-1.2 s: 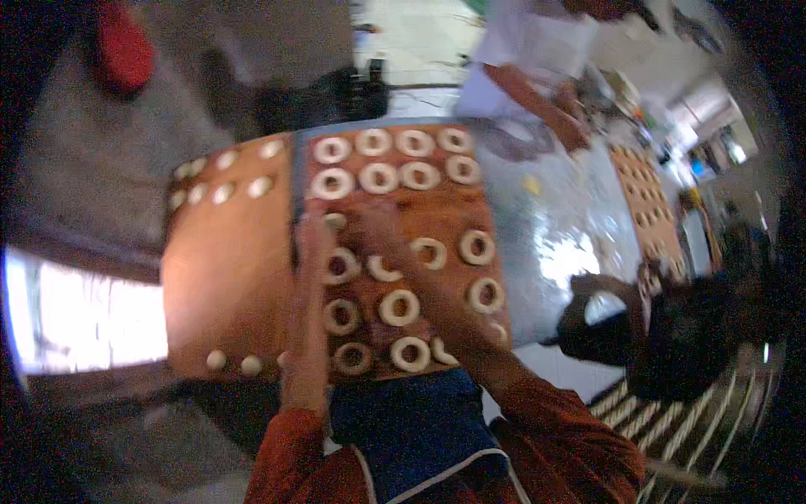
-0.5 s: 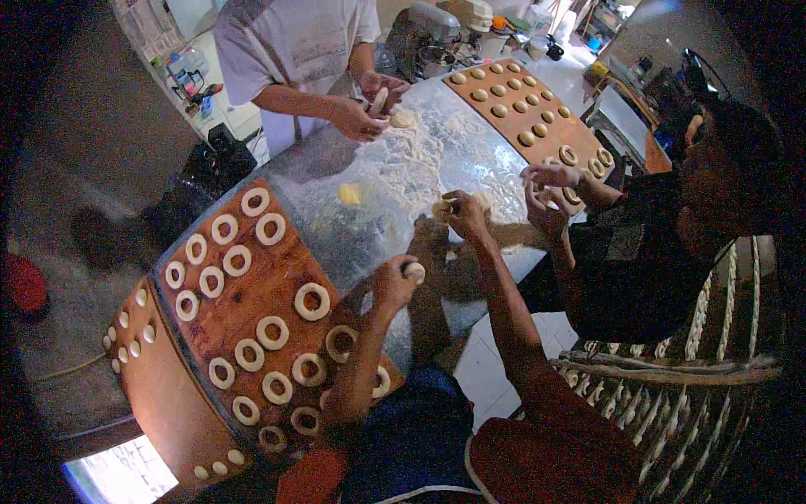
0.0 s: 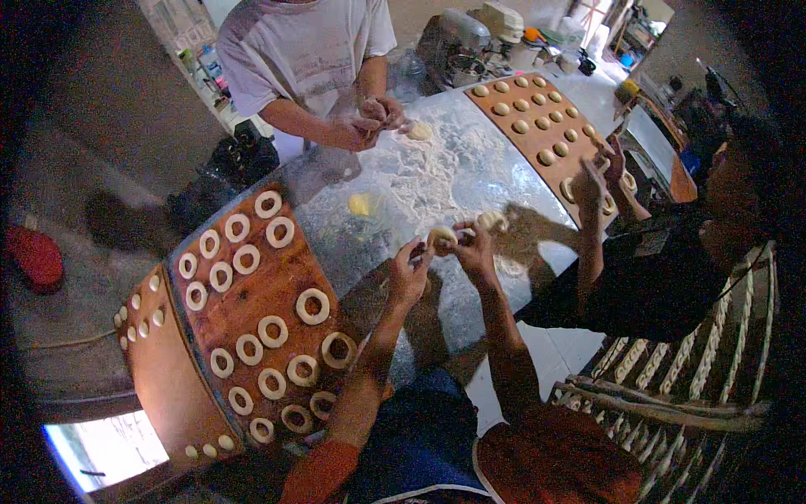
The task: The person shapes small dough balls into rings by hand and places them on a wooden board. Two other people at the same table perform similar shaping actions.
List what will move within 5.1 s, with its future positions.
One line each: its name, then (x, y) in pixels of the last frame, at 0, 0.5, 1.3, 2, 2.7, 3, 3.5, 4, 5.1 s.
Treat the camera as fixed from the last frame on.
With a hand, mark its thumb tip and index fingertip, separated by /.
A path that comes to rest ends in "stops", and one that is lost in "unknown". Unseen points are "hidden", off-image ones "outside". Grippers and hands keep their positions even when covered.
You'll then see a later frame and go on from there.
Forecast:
dough ball shaped into a ring: (442, 238) (402, 278) (342, 323) (305, 354) (293, 351) (287, 345) (271, 287) (267, 291) (259, 297)
dough ball shaped into a ring: hidden hidden (413, 288) (413, 288) (413, 288) (413, 288) (413, 288) (413, 288) (450, 235)
left hand: (429, 253)/(420, 244) (393, 273)/(388, 262) (343, 323)/(332, 301) (305, 350)/(298, 334) (303, 349)/(298, 337) (301, 337)/(295, 326) (269, 312)/(261, 307) (263, 283)/(254, 282) (385, 303)/(380, 296)
right hand: (444, 241)/(452, 228) (401, 291)/(401, 260) (348, 305)/(351, 311) (307, 348)/(309, 330) (293, 351)/(299, 331) (276, 350)/(285, 329) (299, 273)/(298, 247) (303, 260)/(310, 236) (452, 231)/(462, 222)

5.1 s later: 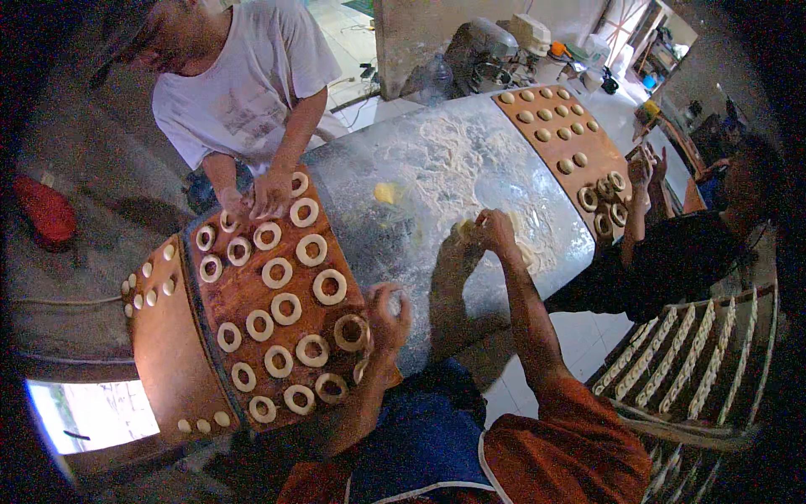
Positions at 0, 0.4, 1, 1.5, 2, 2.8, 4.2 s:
dough ball shaped into a ring: (470, 231) (453, 278) (411, 302) (377, 319) (345, 335) (293, 341) (224, 303)
left hand: (402, 290)/(398, 283) (450, 268)/(448, 267) (412, 290)/(411, 275) (381, 298)/(375, 287) (353, 305)/(355, 296) (308, 321)/(311, 311) (233, 291)/(226, 291)
right hand: (471, 229)/(482, 221) (456, 278)/(458, 264) (422, 301)/(420, 274) (386, 279)/(388, 306) (350, 303)/(357, 309) (312, 319)/(315, 315) (317, 343)/(317, 325)

